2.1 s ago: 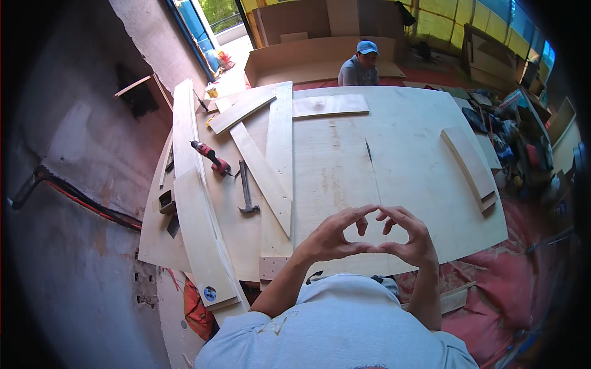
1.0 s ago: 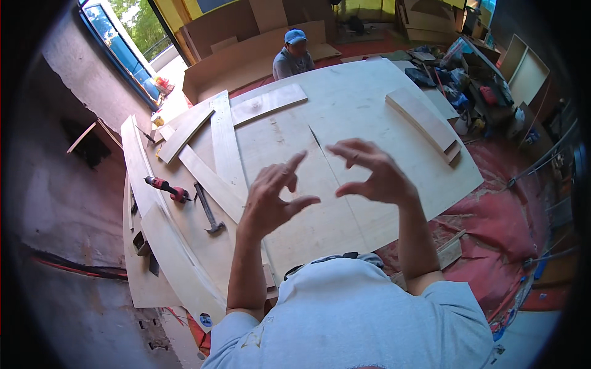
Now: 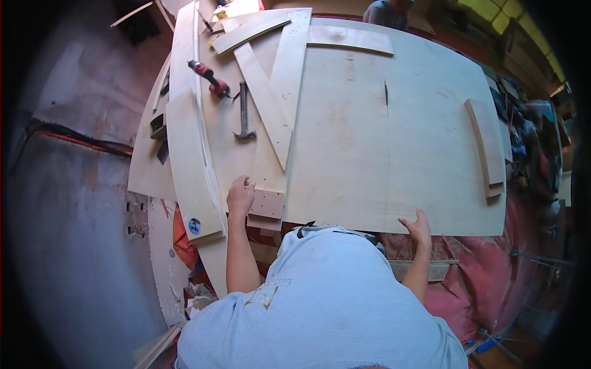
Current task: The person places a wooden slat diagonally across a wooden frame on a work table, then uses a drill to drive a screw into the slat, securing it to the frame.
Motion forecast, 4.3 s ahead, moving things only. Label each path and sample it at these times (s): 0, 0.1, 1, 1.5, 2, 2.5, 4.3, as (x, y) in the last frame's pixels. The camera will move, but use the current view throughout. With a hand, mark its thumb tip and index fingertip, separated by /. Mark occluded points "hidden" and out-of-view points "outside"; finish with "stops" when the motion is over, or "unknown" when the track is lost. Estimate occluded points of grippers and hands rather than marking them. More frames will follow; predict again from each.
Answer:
left hand: (253, 184)/(247, 179) (247, 187)/(241, 182) (244, 189)/(243, 193) stops

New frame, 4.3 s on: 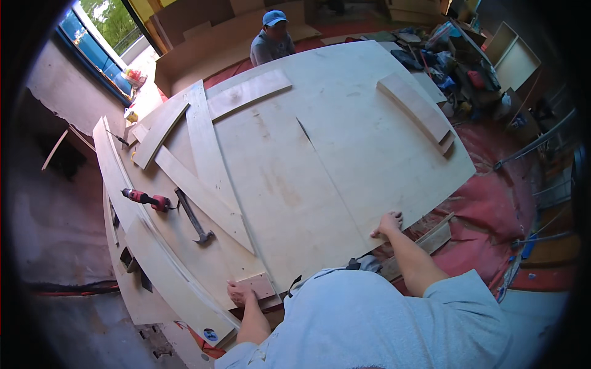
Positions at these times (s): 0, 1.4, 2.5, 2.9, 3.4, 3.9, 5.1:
left hand: (229, 281)/(235, 286) (227, 280)/(233, 286) (230, 279)/(235, 283) (220, 280)/(220, 283) (301, 192)/(300, 170) (308, 197)/(291, 180) (270, 239)/(267, 234)
right hand: (373, 235)/(397, 211) (371, 234)/(395, 211) (372, 233)/(397, 209) (366, 195)/(368, 196) (355, 185)/(363, 161) (351, 189)/(355, 170) (478, 265)/(483, 259)

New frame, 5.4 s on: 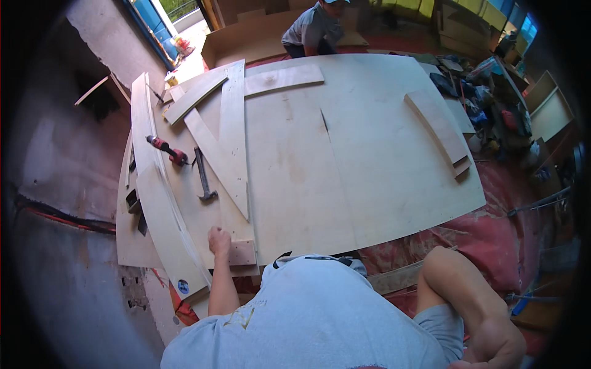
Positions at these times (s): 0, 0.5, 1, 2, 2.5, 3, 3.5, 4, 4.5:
left hand: (223, 232)/(219, 229) (227, 240)/(224, 244) (227, 240)/(224, 244) (225, 241)/(223, 244) (226, 240)/(225, 244) (223, 243)/(225, 249) (224, 259)/(224, 267) (221, 261)/(225, 271) (220, 258)/(233, 256)
right hand: outside outside outside outside (391, 209)/(390, 213) (403, 243)/(400, 248) (402, 236)/(397, 239) (399, 241)/(394, 245) (394, 236)/(391, 242)

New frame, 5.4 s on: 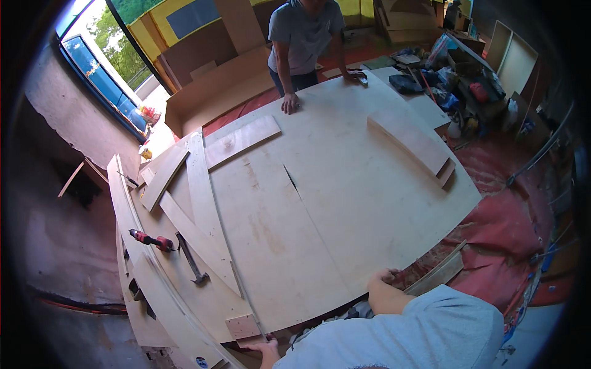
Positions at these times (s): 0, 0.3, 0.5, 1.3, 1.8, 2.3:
large plywood sheet: (286, 219) (283, 219) (287, 217) (272, 240) (286, 220) (286, 218)
left hand: (243, 340)/(256, 331) (242, 344)/(254, 334) (235, 342)/(241, 331) (242, 341)/(246, 334) stops
right hand: (373, 290)/(381, 288) (372, 290)/(379, 288) (376, 290)/(382, 288) (392, 288)/(393, 283) (385, 273)/(389, 272) (397, 272)/(398, 274)

